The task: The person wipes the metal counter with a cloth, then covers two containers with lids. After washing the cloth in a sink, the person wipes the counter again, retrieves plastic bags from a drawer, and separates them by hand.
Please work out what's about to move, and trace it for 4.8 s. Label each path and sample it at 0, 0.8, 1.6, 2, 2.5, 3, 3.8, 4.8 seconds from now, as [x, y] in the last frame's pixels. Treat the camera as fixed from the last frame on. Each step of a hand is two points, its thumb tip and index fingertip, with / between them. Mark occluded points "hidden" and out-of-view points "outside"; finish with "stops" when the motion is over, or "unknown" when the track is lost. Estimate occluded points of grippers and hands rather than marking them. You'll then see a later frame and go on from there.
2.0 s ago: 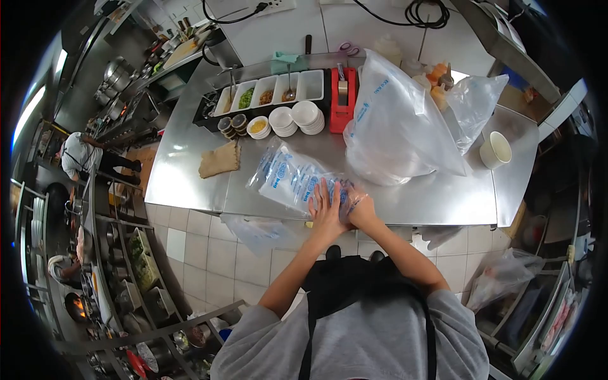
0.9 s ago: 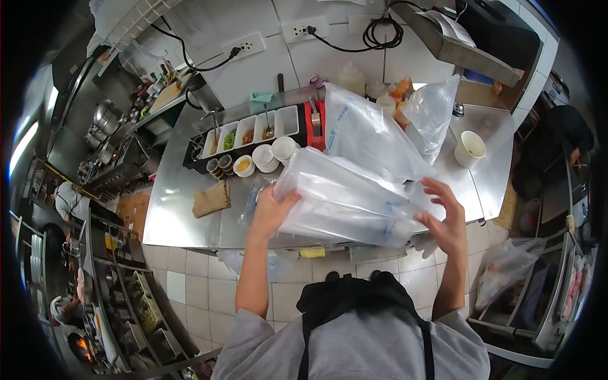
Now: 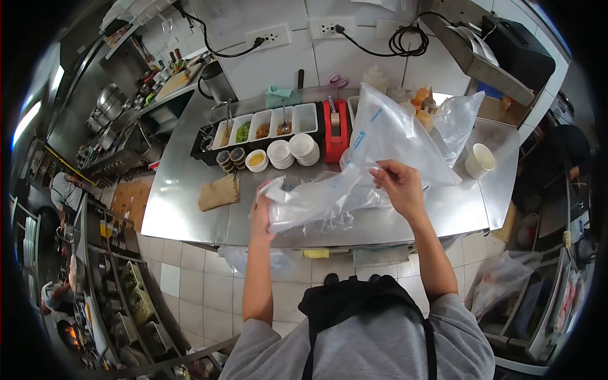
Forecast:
bundle of clear plastic bags: [313, 199] [278, 248] [337, 215] [312, 184] [345, 232] [365, 228] [374, 228] [340, 216]
stack of nested plastic bags: [394, 141] [394, 141] [394, 141] [383, 151] [372, 162] [387, 155] [387, 149] [387, 149]
clear plastic bag: hidden [366, 225] [402, 237] [366, 155] [372, 153] [385, 148] stops
left hand: [269, 190]/[271, 178] [260, 193]/[275, 169] [339, 152]/[339, 152] [332, 116]/[332, 117] [341, 166]/[335, 170] [371, 175]/[354, 147] [368, 179]/[355, 163] [324, 218]/[318, 203]
right hand: [369, 170]/[376, 170] [408, 190]/[399, 185] [480, 246]/[463, 240] [424, 156]/[423, 150] [410, 175]/[410, 169] [402, 172]/[408, 161] [377, 211]/[381, 202] [421, 152]/[419, 153]

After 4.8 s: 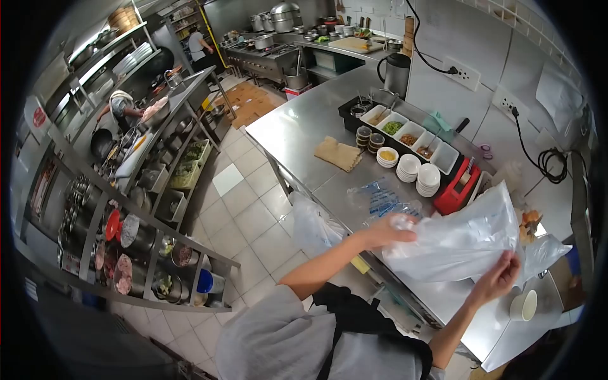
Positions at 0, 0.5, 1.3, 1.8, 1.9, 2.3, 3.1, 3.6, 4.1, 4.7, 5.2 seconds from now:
bundle of clear plastic bags: [423, 249] [372, 200] [366, 290] [435, 238] [463, 220] [431, 259] [420, 275] [420, 275] [429, 262] [417, 234] [384, 244]
clear plastic bag: [465, 252] [446, 271] [422, 287] [484, 273] [497, 246] [489, 225] [486, 228] [484, 225] [491, 219] stops
clear plastic bag: hidden hidden hidden hidden hidden hidden hidden hidden hidden [466, 261] [461, 276]
left hand: [413, 240]/[417, 226] [342, 189]/[337, 180] [410, 269]/[410, 266] [481, 205]/[475, 210] [497, 185]/[494, 190] [454, 218]/[453, 216] [463, 245]/[464, 213] [455, 241]/[453, 205] [452, 236]/[449, 217] [409, 211]/[408, 205] [411, 230]/[419, 219]
right hand: [508, 253]/[506, 253] [538, 295]/[536, 286] [436, 243]/[431, 248] [515, 310]/[517, 275] [536, 284]/[537, 251] [509, 263]/[510, 258] [470, 260]/[470, 260] [459, 260]/[466, 259] [452, 255]/[458, 244] [504, 259]/[496, 261] [507, 269]/[500, 272]

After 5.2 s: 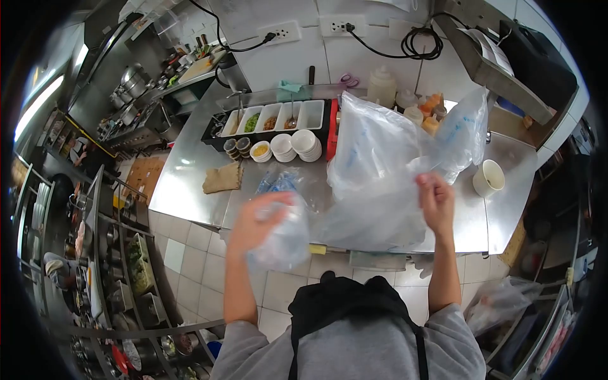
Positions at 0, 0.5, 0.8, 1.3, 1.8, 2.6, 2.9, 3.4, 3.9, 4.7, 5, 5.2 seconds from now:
bundle of clear plastic bags: [280, 237] [350, 237] [334, 246] [295, 267] [350, 209] [344, 227] [344, 227] [338, 242] [337, 241] [278, 218] [297, 245] [341, 249]
stack of nested plastic bags: [372, 147] [372, 147] [372, 147] [372, 147] [372, 147] [370, 155] [369, 163] [373, 154] stops
clear plastic bag: [375, 214] [393, 239] [384, 224] [395, 251] [388, 143] [372, 148] [371, 155] [375, 148] stops
clear plastic bag: hidden hidden hidden hidden hidden hidden hidden hidden hidden [412, 222] [370, 244] [390, 252]
left hand: [286, 212]/[290, 197] [361, 192]/[346, 188] [357, 209]/[346, 207] [328, 245]/[324, 247] [334, 147]/[336, 145] [355, 180]/[337, 154] [344, 195]/[327, 169] [334, 222]/[329, 183] [344, 219]/[348, 189] [236, 193]/[238, 189] [337, 219]/[343, 190] [377, 230]/[383, 196]
right hand: [421, 174]/[416, 182] [383, 191]/[388, 191] [384, 176]/[387, 183] [478, 239]/[461, 229] [410, 160]/[404, 157] [391, 167]/[402, 151] [381, 202]/[394, 182] [346, 224]/[348, 209] [363, 209]/[369, 209] [469, 188]/[467, 196] [385, 202]/[392, 201] [379, 199]/[387, 199]

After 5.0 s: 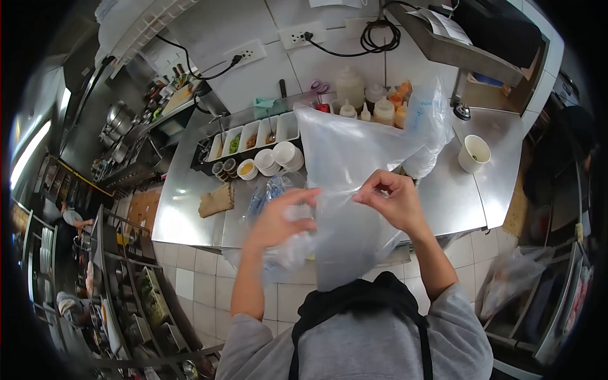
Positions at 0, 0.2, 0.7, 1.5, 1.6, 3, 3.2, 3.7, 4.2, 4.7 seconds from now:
bundle of clear plastic bags: [285, 249] [327, 246] [356, 237] [339, 232] [339, 233] [327, 226] [326, 225] [336, 226] [339, 236] [322, 243]
clear plastic bag: [350, 237] [371, 242] [391, 244] [381, 236] [379, 235] [367, 231] [365, 230] [358, 229] [353, 229] [348, 248]
left hand: [315, 218]/[317, 191] [353, 223]/[356, 190] [364, 190]/[364, 193] [339, 190]/[342, 181] [352, 203]/[350, 177] [346, 182]/[348, 177] [345, 180]/[345, 175] [360, 183]/[358, 181] [348, 181]/[343, 190] [300, 194]/[310, 203]
right hand: [356, 195]/[364, 193] [352, 193]/[360, 192] [378, 198]/[383, 195] [376, 193]/[384, 189] [379, 192]/[389, 190] [388, 193]/[393, 190] [381, 193]/[388, 193] [371, 175]/[374, 180] [362, 173]/[366, 178] [382, 235]/[394, 232]

